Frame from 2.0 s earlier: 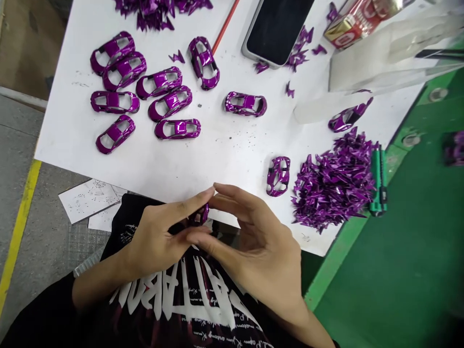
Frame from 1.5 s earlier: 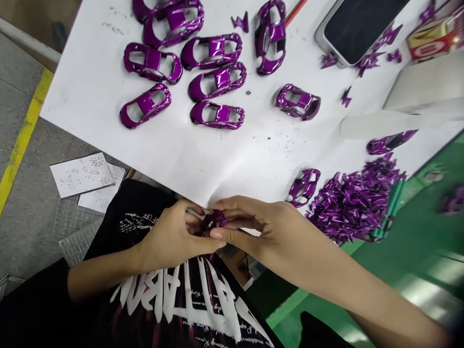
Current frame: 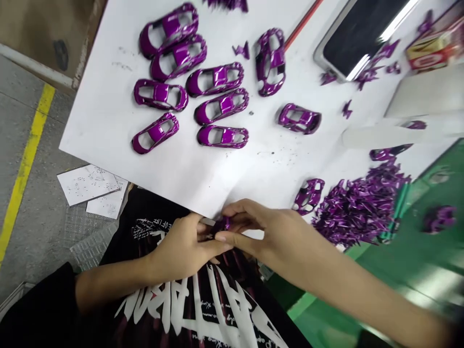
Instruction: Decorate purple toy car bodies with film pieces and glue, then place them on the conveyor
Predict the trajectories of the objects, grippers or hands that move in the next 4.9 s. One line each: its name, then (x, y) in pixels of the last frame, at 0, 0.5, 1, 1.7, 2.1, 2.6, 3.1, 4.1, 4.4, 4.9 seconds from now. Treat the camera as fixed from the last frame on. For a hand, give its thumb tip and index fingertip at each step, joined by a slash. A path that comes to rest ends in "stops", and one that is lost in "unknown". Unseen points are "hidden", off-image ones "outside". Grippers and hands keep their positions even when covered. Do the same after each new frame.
purple toy car body: (222, 225) (283, 259) (364, 291) (356, 180) (358, 156) (356, 157) (343, 158) (345, 165) (362, 178) (357, 186)
white glue bottle with long nozzle: (371, 136) (371, 136) (371, 136) outside outside (461, 272) outside (418, 136) (397, 128) (397, 128)
left hand: (241, 247)/(231, 237) (301, 259)/(264, 187) (371, 289)/(344, 216) (411, 194)/(386, 157) (426, 203)/(378, 134) (429, 199)/(380, 136) (396, 177)/(375, 133) (433, 207)/(360, 175) outside/(394, 161) (410, 217)/(383, 166)
right hand: (217, 225)/(220, 220) (338, 259)/(282, 221) (446, 325)/(368, 262) unknown

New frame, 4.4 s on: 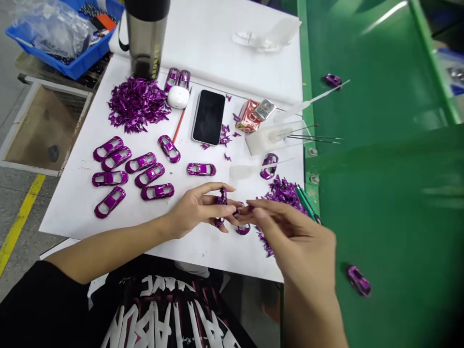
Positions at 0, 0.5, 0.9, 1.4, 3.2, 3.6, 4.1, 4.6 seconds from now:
purple toy car body: (221, 206) (223, 209) (223, 204) (225, 218) (218, 211) (235, 208) (268, 254) outside
thin metal needle tool: (304, 129) (304, 129) (304, 129) (304, 129) hidden (316, 117) hidden hidden
left hand: (244, 211)/(235, 193) (248, 223)/(237, 195) (247, 224)/(234, 194) (241, 232)/(235, 182) (228, 216)/(232, 210) (254, 220)/(253, 195) (266, 255)/(261, 229) (250, 237)/(256, 226)
right hand: (251, 206)/(252, 204) (255, 218)/(249, 208) (236, 213)/(235, 203) (229, 222)/(231, 202) unknown

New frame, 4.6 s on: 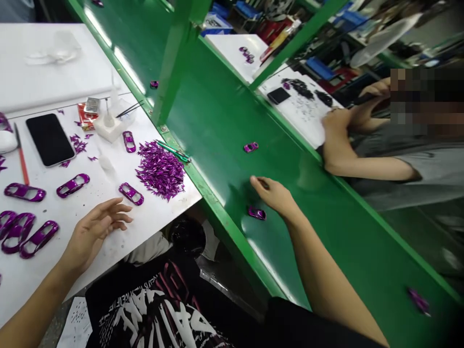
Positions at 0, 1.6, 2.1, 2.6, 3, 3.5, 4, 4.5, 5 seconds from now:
purple toy car body: (256, 213) (126, 204) (132, 205) (134, 201) (137, 202) (135, 198) (136, 202) (131, 202) (150, 224)
white glue bottle with long nozzle: (107, 164) (130, 184) (139, 192) (148, 164) (128, 161) stops
left hand: (112, 213)/(121, 199) (93, 196)/(88, 186) (94, 194)/(90, 186) (97, 196)/(90, 186) (94, 199)/(94, 190) (98, 203)/(97, 191) (82, 197)/(94, 192) (84, 199)/(92, 196) (80, 249)/(66, 235)
right hand: (242, 178)/(247, 185) (78, 173)/(115, 189) (99, 185)/(122, 202) (118, 157)/(125, 169) (118, 169)/(121, 158) (132, 172)/(134, 171) (96, 203)/(77, 208) (95, 205)/(76, 207) (81, 245)/(54, 239)

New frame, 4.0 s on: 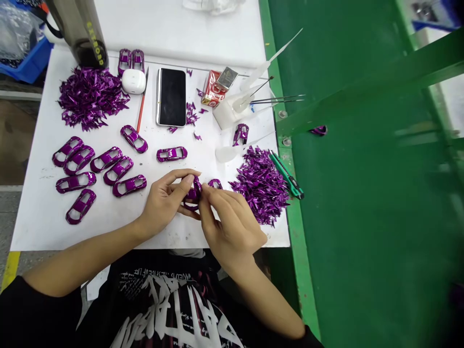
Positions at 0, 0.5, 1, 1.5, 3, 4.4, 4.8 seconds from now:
purple toy car body: (192, 192) (188, 190) (193, 220) (197, 249) (182, 200) (185, 199) (198, 201)
white glue bottle with long nozzle: (227, 154) (227, 154) (227, 154) (227, 154) (251, 174) (280, 212) (219, 152)
left hand: (196, 176)/(200, 175) (198, 180)/(196, 177) (179, 232)/(186, 217) (182, 289)/(175, 283) (192, 214)/(185, 187) (192, 215)/(181, 180) (181, 209)/(178, 181)
right hand: (207, 191)/(197, 190) (207, 194)/(194, 187) (183, 229)/(178, 215) (171, 267)/(163, 256) (248, 161)/(236, 169) (267, 183)/(245, 190) (206, 157)/(217, 159)

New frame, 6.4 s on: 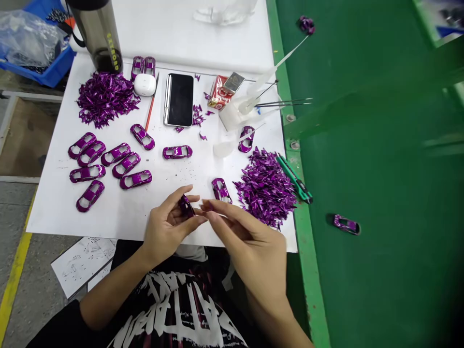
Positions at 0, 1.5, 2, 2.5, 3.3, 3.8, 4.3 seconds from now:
purple toy car body: (186, 207) (188, 216) (193, 214) (192, 220) (221, 237) (424, 282) (424, 282)
purple toy car body: (347, 224) (347, 224) (347, 224) (347, 224) (347, 224) (378, 305) (369, 308)
thin metal needle tool: (266, 89) hidden (212, 208) (234, 164) (268, 95) stops
left hand: (201, 218)/(192, 187) (189, 214)/(194, 205) (191, 214)/(197, 204) (198, 218)/(200, 207) (214, 235)/(222, 210) (206, 210)/(218, 201) (210, 211)/(220, 210)

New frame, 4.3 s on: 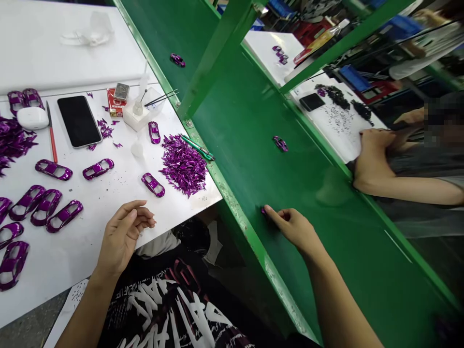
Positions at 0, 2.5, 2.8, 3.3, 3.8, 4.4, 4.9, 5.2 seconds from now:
purple toy car body: (265, 211) (101, 213) (96, 223) (107, 217) (108, 213) (106, 214) (93, 217) (97, 243)
white glue bottle with long nozzle: (138, 152) (182, 155) (148, 153) stops
small purple film piece: hidden hidden hidden hidden (167, 166) (122, 202) (109, 207) hidden
left hand: (136, 208)/(145, 203) (129, 210)/(120, 198) (119, 210)/(118, 201) (136, 213)/(125, 199) (119, 204)/(124, 197) (115, 203)/(123, 195) (112, 204)/(121, 198) (108, 207)/(116, 203)
right hand: (264, 202)/(278, 216) (156, 150)/(154, 148) (142, 163)/(144, 154) (161, 173)/(163, 172) (165, 159)/(169, 163) (131, 202)/(123, 203) (125, 208)/(98, 209) (118, 223)/(97, 212)

